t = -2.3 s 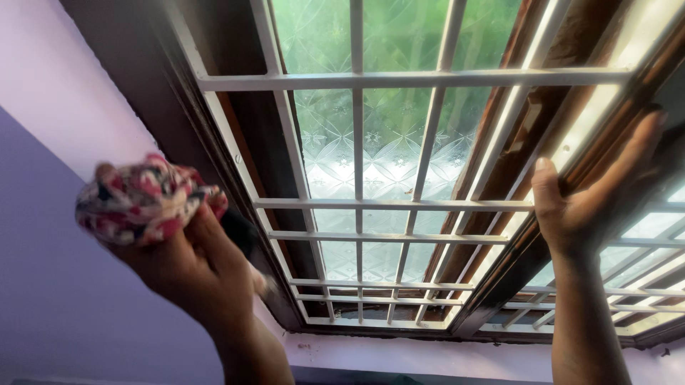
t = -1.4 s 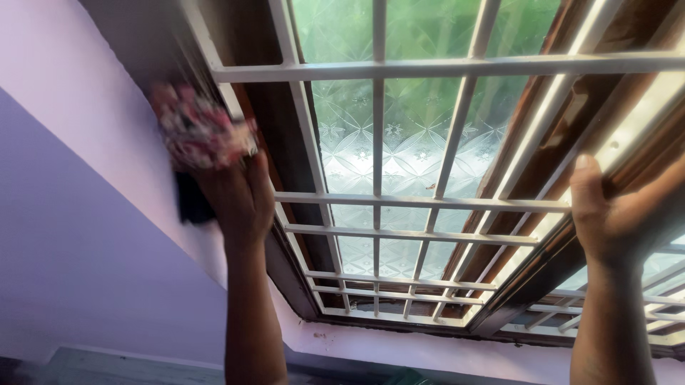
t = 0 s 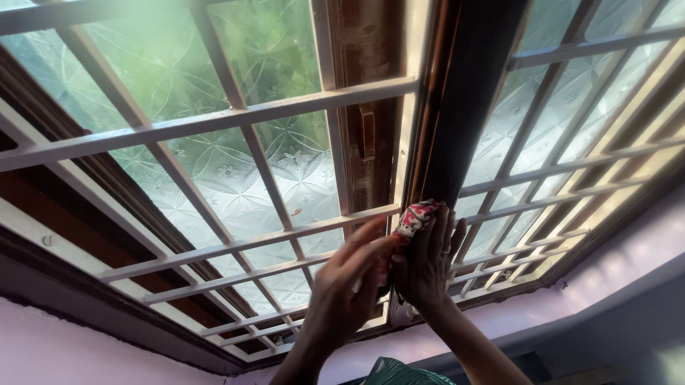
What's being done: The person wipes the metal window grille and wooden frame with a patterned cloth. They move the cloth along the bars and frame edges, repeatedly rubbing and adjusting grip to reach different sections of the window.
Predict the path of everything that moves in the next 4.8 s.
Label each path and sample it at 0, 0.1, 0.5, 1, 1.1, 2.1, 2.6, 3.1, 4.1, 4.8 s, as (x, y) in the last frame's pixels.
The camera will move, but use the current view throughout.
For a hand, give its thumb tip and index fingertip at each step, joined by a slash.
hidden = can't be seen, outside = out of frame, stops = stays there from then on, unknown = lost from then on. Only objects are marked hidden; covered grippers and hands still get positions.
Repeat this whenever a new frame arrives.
red floral patterned cloth: (415, 219) (415, 222) (435, 131) (535, 192) (507, 185) (570, 121) (616, 141) outside (587, 249) (420, 205)
left hand: (384, 261)/(393, 239) (367, 244)/(372, 225) (349, 169)/(318, 138) (345, 166)/(322, 146) (346, 164)/(321, 145) (339, 155)/(318, 140) (460, 212)/(436, 193) (451, 204)/(439, 185) (462, 214)/(445, 189) (412, 243)/(392, 210)
right hand: (398, 255)/(429, 214) (401, 241)/(438, 207) (432, 172)/(464, 118) (538, 193)/(559, 168) (515, 186)/(532, 163) (563, 124)/(568, 119) (629, 146)/(642, 126) outside (586, 266)/(591, 242) (414, 242)/(417, 214)

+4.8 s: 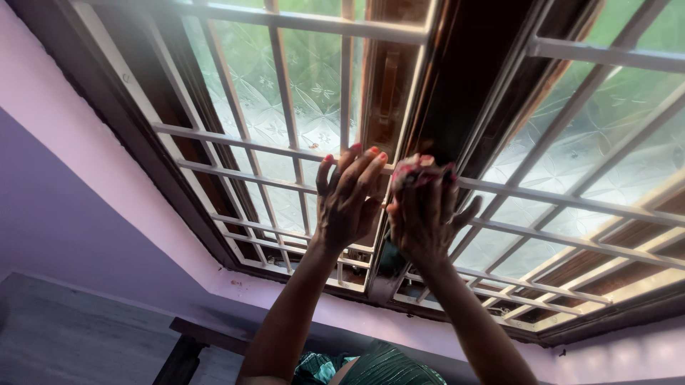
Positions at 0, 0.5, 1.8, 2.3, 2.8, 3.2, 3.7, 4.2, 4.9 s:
red floral patterned cloth: (415, 171) (390, 240) (460, 4) (431, 104) (414, 165) (404, 199) (361, 286) (359, 264) (371, 259)
left hand: (380, 191)/(377, 153) (373, 190)/(373, 149) (368, 199)/(368, 156) (366, 197)/(369, 156) (364, 198)/(368, 155) (362, 197)/(364, 155) (363, 203)/(362, 159) stops
right hand: (394, 204)/(407, 176) (371, 255)/(374, 235) outside unknown

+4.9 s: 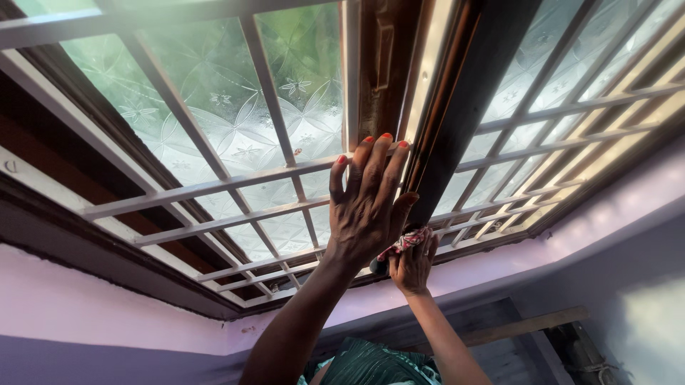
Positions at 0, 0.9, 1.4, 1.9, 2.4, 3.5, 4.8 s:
red floral patterned cloth: (404, 244) (502, 197) (556, 194) outside outside (541, 247) (505, 256)
left hand: (416, 193)/(400, 146) (422, 190)/(411, 139) (415, 179)/(404, 142) (416, 173)/(395, 147) stops
right hand: (391, 249)/(413, 228) (518, 191)/(535, 189) (593, 179)/(621, 187) outside outside (538, 249)/(565, 232) (516, 254)/(511, 239)

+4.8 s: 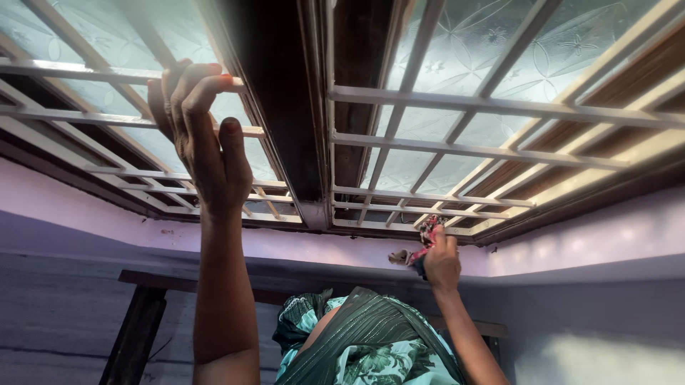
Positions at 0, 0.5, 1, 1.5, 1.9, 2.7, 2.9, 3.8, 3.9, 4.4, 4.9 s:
red floral patterned cloth: (421, 244) (368, 245) (328, 257) (308, 235) (302, 223) (293, 210) (289, 220) (203, 146) (175, 148) (213, 156) (92, 143)
left hand: (226, 119)/(227, 86) (222, 124)/(221, 88) (236, 134)/(226, 93) (299, 237)/(298, 225) (255, 217)/(265, 210) (294, 219)/(296, 205) (290, 229)/(292, 217) (234, 160)/(227, 152) (206, 157)/(194, 146) (249, 175)/(246, 164) (131, 148)/(99, 130)
right hand: (432, 245)/(434, 229) (379, 248)/(382, 227) (339, 251)/(334, 246) (330, 229)/(324, 222) (355, 216)/(351, 205) (315, 219)/(310, 205) (311, 231)/(303, 215) (277, 158)/(296, 118) (276, 158)/(295, 120) (282, 156)/(299, 119) (283, 155)/(304, 122)

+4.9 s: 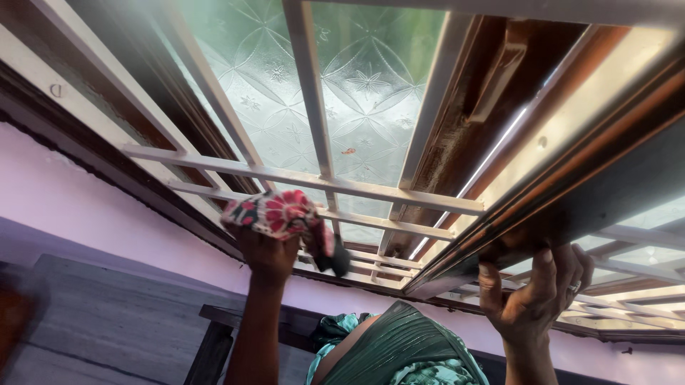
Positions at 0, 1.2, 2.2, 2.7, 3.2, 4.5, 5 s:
red floral patterned cloth: (280, 217) (164, 174) (420, 208) (327, 184) (425, 132) (327, 155) (268, 68)
left hand: (309, 224)/(289, 207) (190, 169)/(191, 163) (448, 238)/(465, 223) (362, 215)/(352, 192) (454, 178)/(468, 134) (337, 163)/(293, 121) (267, 63)/(181, 8)
right hand: (483, 264)/(543, 249) (483, 266)/(545, 249) (485, 263)/(551, 246) (479, 272)/(556, 249) (430, 265)/(467, 230) (455, 249)/(483, 223) (462, 247)/(490, 224)

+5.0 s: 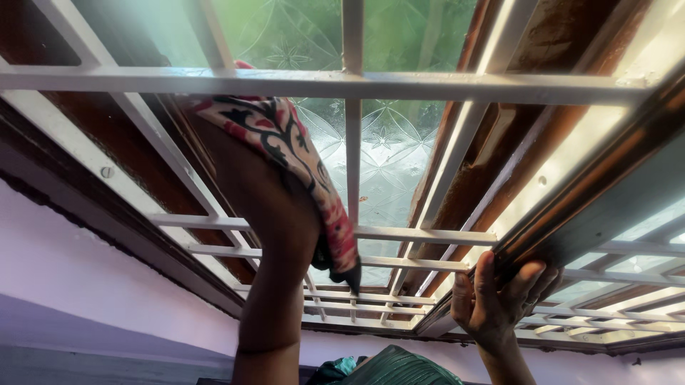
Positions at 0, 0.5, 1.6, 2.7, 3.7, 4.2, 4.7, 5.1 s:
red floral patterned cloth: (289, 155) (285, 199) (319, 269) (295, 268) (354, 268) (341, 290) (298, 285) (323, 288)
left hand: (288, 151)/(218, 120) (272, 183)/(244, 164) (356, 283)/(345, 269) (321, 275)/(317, 272) (350, 271)/(352, 260) (345, 299)/(346, 291) (282, 296)/(276, 271) (299, 271)/(294, 261)

